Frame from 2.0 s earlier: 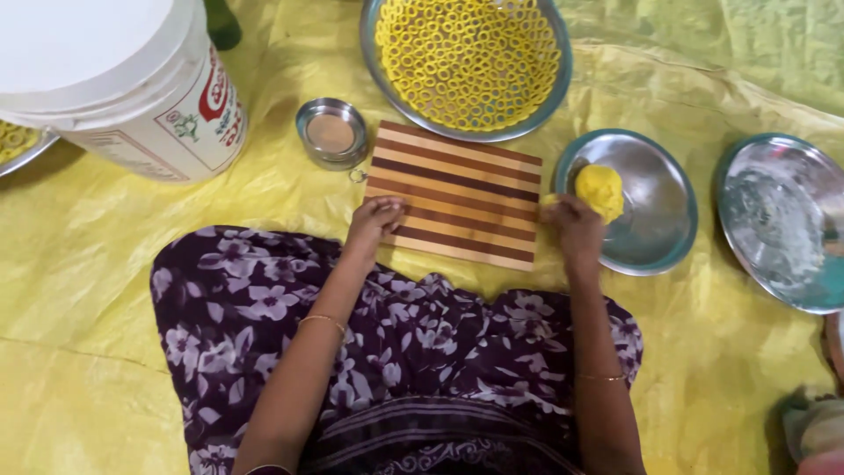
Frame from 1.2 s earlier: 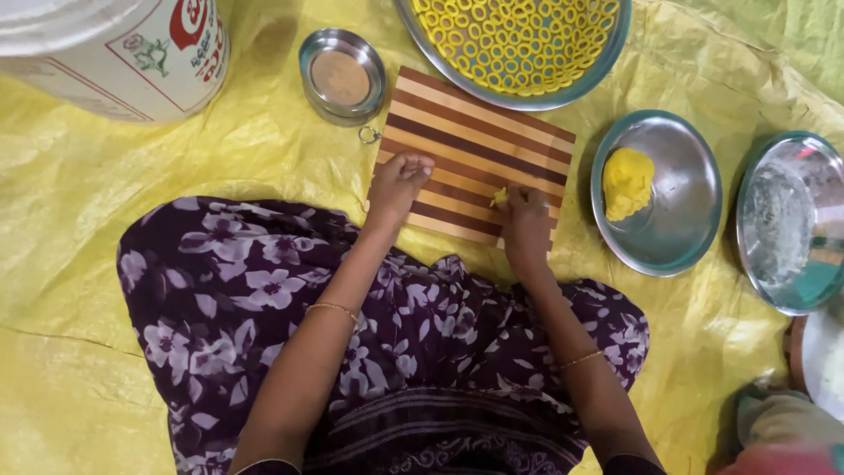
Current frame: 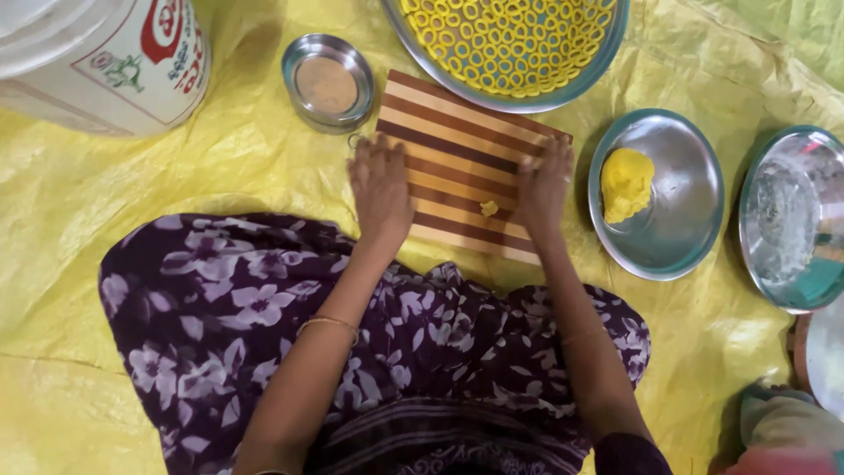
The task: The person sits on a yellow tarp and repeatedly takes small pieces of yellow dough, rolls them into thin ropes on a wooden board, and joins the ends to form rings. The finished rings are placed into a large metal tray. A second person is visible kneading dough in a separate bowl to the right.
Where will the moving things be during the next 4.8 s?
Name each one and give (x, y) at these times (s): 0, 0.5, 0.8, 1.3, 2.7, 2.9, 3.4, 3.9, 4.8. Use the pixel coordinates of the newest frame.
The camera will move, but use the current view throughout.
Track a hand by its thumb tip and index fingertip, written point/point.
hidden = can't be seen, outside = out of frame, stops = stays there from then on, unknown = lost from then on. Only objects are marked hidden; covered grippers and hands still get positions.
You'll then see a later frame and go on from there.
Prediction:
small yellow dough piece / thin rope: (489, 208) (491, 194) hidden hidden (500, 179) (501, 181) (505, 184) (508, 188) hidden
left hand: (400, 191)/(396, 148) (392, 207)/(374, 132) (390, 206)/(378, 134) (394, 201)/(379, 136) (391, 205)/(384, 140) stops
right hand: (519, 163)/(545, 140) (493, 147)/(537, 116) (438, 178)/(469, 143) (434, 172)/(464, 138) (513, 137)/(549, 117) (424, 171)/(453, 135) (478, 150)/(509, 124) (517, 134)/(554, 117) (424, 174)/(436, 146)

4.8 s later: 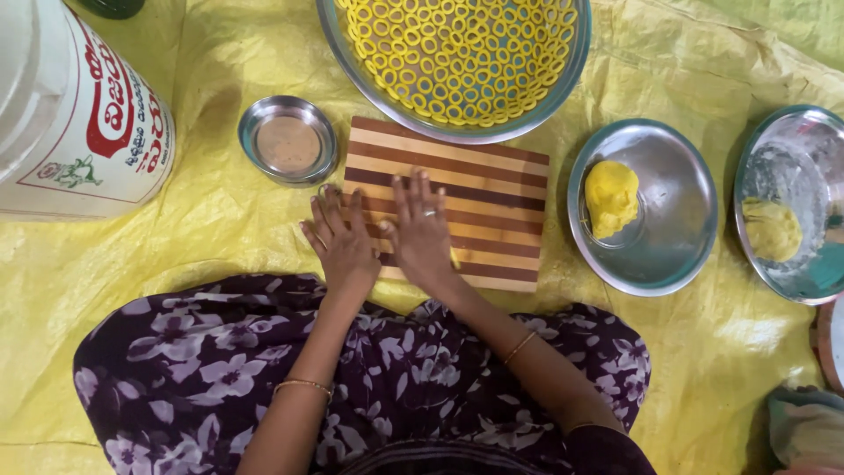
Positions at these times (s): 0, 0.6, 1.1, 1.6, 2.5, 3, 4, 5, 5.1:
small yellow dough piece / thin rope: hidden hidden (484, 196) (481, 199) (475, 205) (462, 250) (487, 187) (483, 202) (494, 188)
left hand: (371, 247)/(354, 190) (371, 248)/(354, 189) (370, 249)/(352, 188) (368, 248)/(350, 190) (379, 244)/(368, 194) (402, 230)/(380, 195) (399, 223)/(381, 190) stops
right hand: (399, 213)/(407, 184) (416, 195)/(443, 159) (500, 163)/(530, 137) (458, 178)/(489, 147) (485, 184)/(520, 156) (417, 250)/(455, 217) (484, 190)/(522, 170) (466, 235)/(506, 216) (485, 211)/(522, 193)

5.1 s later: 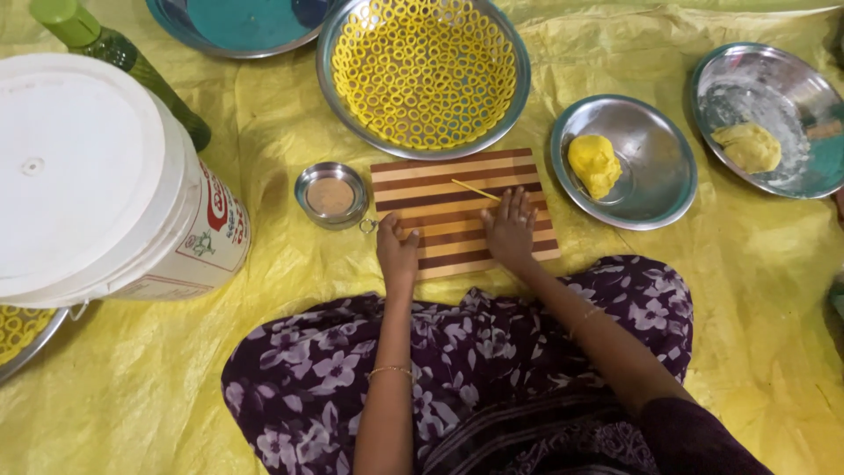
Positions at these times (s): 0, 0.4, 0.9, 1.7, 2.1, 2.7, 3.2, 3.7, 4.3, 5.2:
small yellow dough piece / thin rope: (485, 194) (483, 201) (493, 191) (493, 203) (491, 212) (487, 221) (482, 211) (449, 227) (445, 230) (433, 235)
left hand: (415, 231)/(395, 214) (413, 229)/(393, 212) (414, 228)/(394, 211) (415, 231)/(394, 211) (417, 232)/(395, 213) (420, 237)/(400, 220) (420, 239)/(400, 221) (427, 231)/(419, 213) (436, 248)/(436, 242) (428, 230)/(430, 228)
right hand: (484, 213)/(510, 192) (477, 227)/(505, 201) (474, 183)/(498, 165) (432, 201)/(460, 177) (451, 205)/(482, 183) (472, 226)/(495, 200) (475, 215)/(477, 205) (463, 224)/(459, 223) (454, 233)/(446, 226) (434, 252)/(431, 236)

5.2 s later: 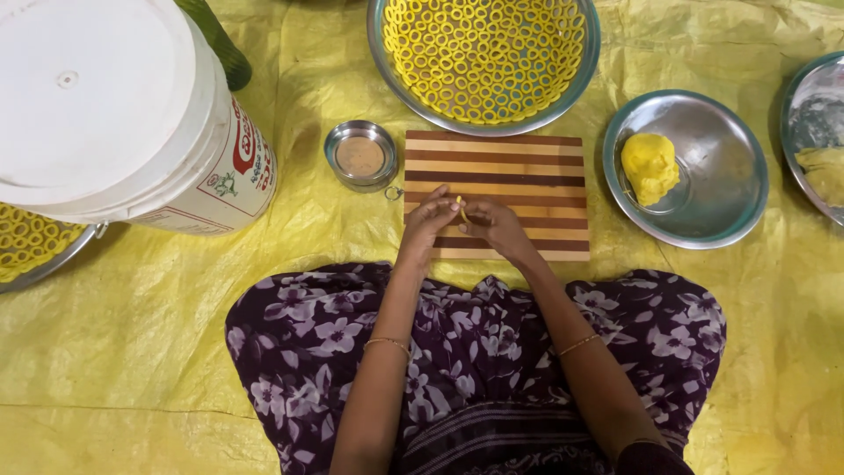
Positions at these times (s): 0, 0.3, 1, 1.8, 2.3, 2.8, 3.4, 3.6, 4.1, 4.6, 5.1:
small yellow dough piece / thin rope: (463, 211) (463, 199) (462, 203) (466, 206) (482, 210) stops
small yellow dough ring: hidden hidden hidden hidden (455, 200) (463, 207) (462, 207) (477, 196) (503, 108) (507, 120) (506, 122)
left hand: (458, 206)/(461, 204) (445, 198)/(449, 194) (457, 207)/(458, 198) (457, 210)/(457, 206) (456, 205)/(459, 203) (455, 206)/(462, 206) (452, 202)/(455, 198) (436, 197)/(440, 198) stops
right hand: (461, 229)/(461, 212) (471, 216)/(467, 208) (471, 211)/(465, 210) (475, 208)/(472, 208) (485, 215)/(483, 205) (474, 205)/(468, 198) (470, 209)/(470, 201) (492, 194)/(488, 186) (506, 112)/(500, 108) (513, 118)/(503, 120) (514, 118)/(502, 121)

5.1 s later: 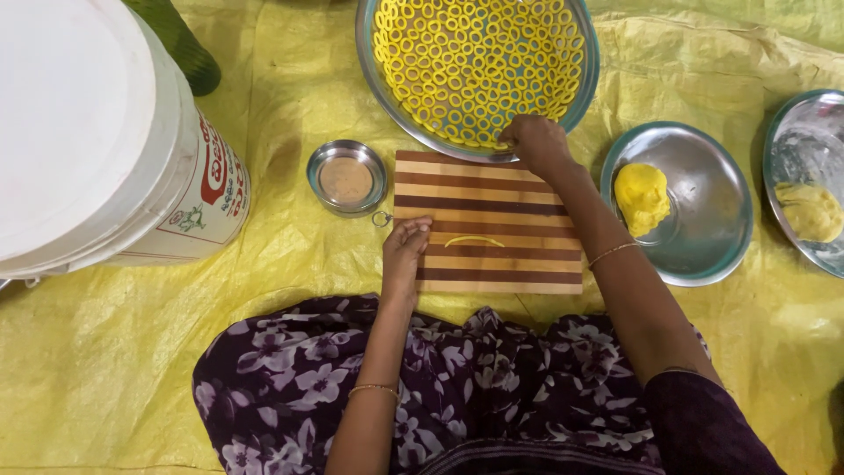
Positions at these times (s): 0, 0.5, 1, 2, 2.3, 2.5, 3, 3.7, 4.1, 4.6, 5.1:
small yellow dough piece / thin rope: (473, 239) (473, 239) (480, 247) (507, 253) (507, 267) (503, 249) (507, 265) (515, 258) (491, 236) (498, 270) (492, 243)
right hand: (513, 139)/(500, 141) (502, 195)/(501, 193) (498, 243)/(501, 238) (498, 199)/(520, 168) (496, 231)/(511, 193) (489, 201)/(508, 168) (499, 225)/(517, 191) (463, 236)/(476, 197) (447, 195)/(464, 158) (454, 248)/(461, 211) (507, 189)/(525, 164)

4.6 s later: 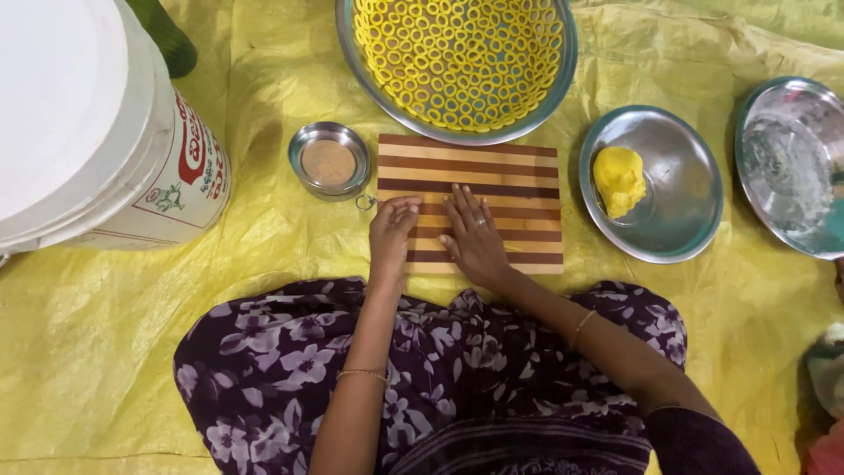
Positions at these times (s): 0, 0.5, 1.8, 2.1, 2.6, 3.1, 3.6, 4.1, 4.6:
small yellow dough piece / thin rope: (485, 251) (479, 225) (492, 236) (483, 243) (478, 245) (487, 238) (477, 248) stops
left hand: (415, 207)/(418, 199) (411, 208)/(414, 201) (424, 219)/(427, 216) (439, 237)/(433, 223) (454, 243)/(463, 244) (462, 262)/(463, 255) (455, 244)/(456, 231) (460, 248)/(465, 241) (463, 247)/(467, 240)
right hand: (441, 231)/(447, 194) (492, 172)/(510, 148) (525, 237)/(527, 224) (513, 237)/(516, 232) (505, 242)/(496, 232) (521, 235)/(512, 229) (506, 250)/(499, 245) (504, 241)/(493, 237) (504, 239)/(492, 235)

